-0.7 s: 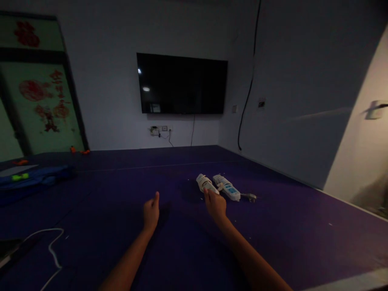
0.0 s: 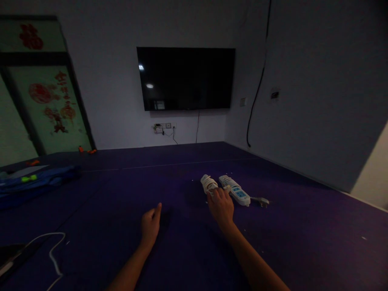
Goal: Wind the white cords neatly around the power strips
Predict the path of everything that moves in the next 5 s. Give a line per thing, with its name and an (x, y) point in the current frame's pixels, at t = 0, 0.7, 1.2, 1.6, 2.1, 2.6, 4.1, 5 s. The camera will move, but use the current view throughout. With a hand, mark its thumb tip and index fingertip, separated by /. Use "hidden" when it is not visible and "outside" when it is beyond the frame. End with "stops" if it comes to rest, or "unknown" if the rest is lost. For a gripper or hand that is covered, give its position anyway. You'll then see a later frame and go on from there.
plain white power strip with cord: (211, 187) (211, 190) (209, 188) (209, 188) (211, 188) (211, 187) (212, 187) (184, 192)
left hand: (161, 206)/(155, 222) (169, 215)/(161, 232) (174, 215)/(167, 231) (174, 214)/(168, 230) (175, 214)/(168, 230) (176, 214)/(168, 230) (175, 214)/(168, 229) (166, 211)/(168, 203)
right hand: (209, 194)/(210, 194) (212, 201)/(216, 187) (211, 198)/(215, 185) (211, 198)/(216, 185) (211, 196)/(217, 188) (212, 196)/(217, 186) (213, 196)/(218, 186) (188, 201)/(189, 192)

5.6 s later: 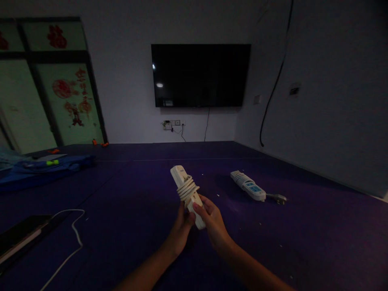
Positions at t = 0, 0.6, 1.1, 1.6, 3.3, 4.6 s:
plain white power strip with cord: (189, 194) (193, 191) (182, 204) (186, 196) (188, 194) (180, 206)
left hand: (192, 211)/(190, 197) (178, 200)/(178, 195) (161, 190)/(155, 184) (149, 188)/(148, 189) (158, 188)/(158, 186) (148, 186)/(149, 196)
right hand: (194, 203)/(192, 197) (194, 206)/(201, 192) (191, 220)/(190, 198) (195, 213)/(197, 193) (196, 204)/(196, 194) (192, 225)/(193, 201)

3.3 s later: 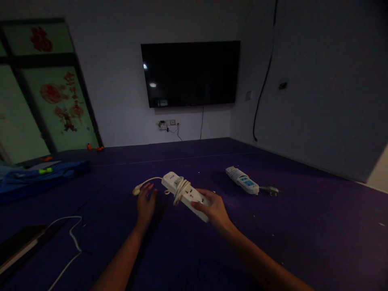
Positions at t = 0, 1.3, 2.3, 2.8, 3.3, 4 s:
plain white power strip with cord: (185, 193) (177, 205) (191, 196) (182, 206) (191, 189) (187, 197)
left hand: (155, 189)/(156, 187) (144, 187)/(146, 198) (168, 198)/(169, 183) (161, 197)/(166, 189) (145, 192)/(146, 188) (174, 200)/(174, 194)
right hand: (192, 202)/(192, 193) (189, 222)/(188, 199) (198, 207)/(198, 191) (193, 218)/(187, 199) (198, 202)/(199, 186) (196, 210)/(193, 192)

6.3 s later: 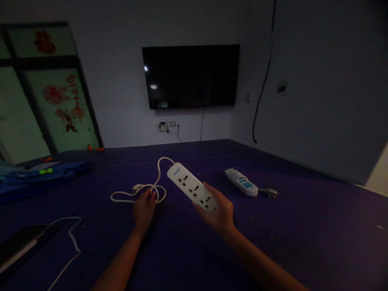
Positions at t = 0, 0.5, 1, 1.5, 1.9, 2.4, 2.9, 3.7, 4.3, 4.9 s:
plain white power strip with cord: (192, 187) (203, 182) (188, 195) (179, 216) (177, 229) (179, 241) (177, 237) (180, 236) (183, 232) (181, 231)
left hand: (154, 193)/(154, 191) (158, 198)/(159, 198) (154, 198)/(155, 198) (140, 191)/(142, 186) (131, 178)/(135, 167) (140, 145)/(149, 135) (161, 147)/(164, 141) (151, 164)/(150, 155) (134, 134)/(143, 139) (141, 132)/(149, 137)
right hand: (197, 204)/(204, 184) (204, 192)/(211, 181) (197, 208)/(196, 190) (193, 231)/(185, 209) (192, 243)/(185, 219) (199, 253)/(186, 229) (167, 157)/(166, 152) (192, 129)/(183, 135) (191, 135)/(184, 139) (172, 141)/(173, 129)

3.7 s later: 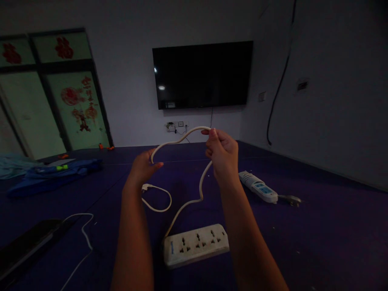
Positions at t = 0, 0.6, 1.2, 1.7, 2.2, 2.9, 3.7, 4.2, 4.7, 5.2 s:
plain white power strip with cord: (196, 245) (200, 241) (199, 241) (202, 240) (201, 240) (195, 246) (209, 214) (210, 216) (211, 223) (210, 229)
left hand: (162, 164)/(161, 155) (150, 132)/(158, 138) (157, 129)/(165, 136) (192, 145)/(192, 152) (202, 163)/(195, 151) (158, 136)/(144, 123) (129, 143)/(107, 132) (142, 138)/(143, 138) (154, 138)/(155, 137) (153, 138)/(156, 135)
right hand: (211, 128)/(200, 134) (207, 135)/(198, 139) (188, 140)/(187, 128) (212, 129)/(208, 116) (199, 134)/(190, 122) (158, 215)/(146, 201) (177, 165)/(178, 169) (187, 166)/(186, 154) (189, 173)/(190, 160) (186, 162)/(193, 155)

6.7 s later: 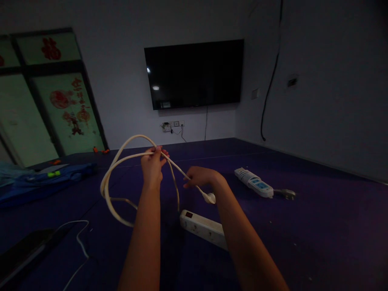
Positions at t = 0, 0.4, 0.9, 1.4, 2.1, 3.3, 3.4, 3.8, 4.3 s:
plain white power strip with cord: (206, 229) (204, 228) (203, 231) (215, 212) (221, 201) (248, 218) (248, 218) (248, 215) (250, 208)
left hand: (162, 144)/(162, 149) (165, 146)/(163, 151) (167, 146)/(166, 148) (118, 140)/(136, 143) (68, 156)/(87, 158) (15, 171)/(36, 170) (11, 172)/(30, 168) (33, 171)/(58, 181) (125, 153)/(121, 162)
right hand: (183, 188)/(189, 187) (172, 189)/(177, 194) (167, 188)/(168, 192) (181, 163)/(190, 170) (204, 163)/(208, 164) unknown

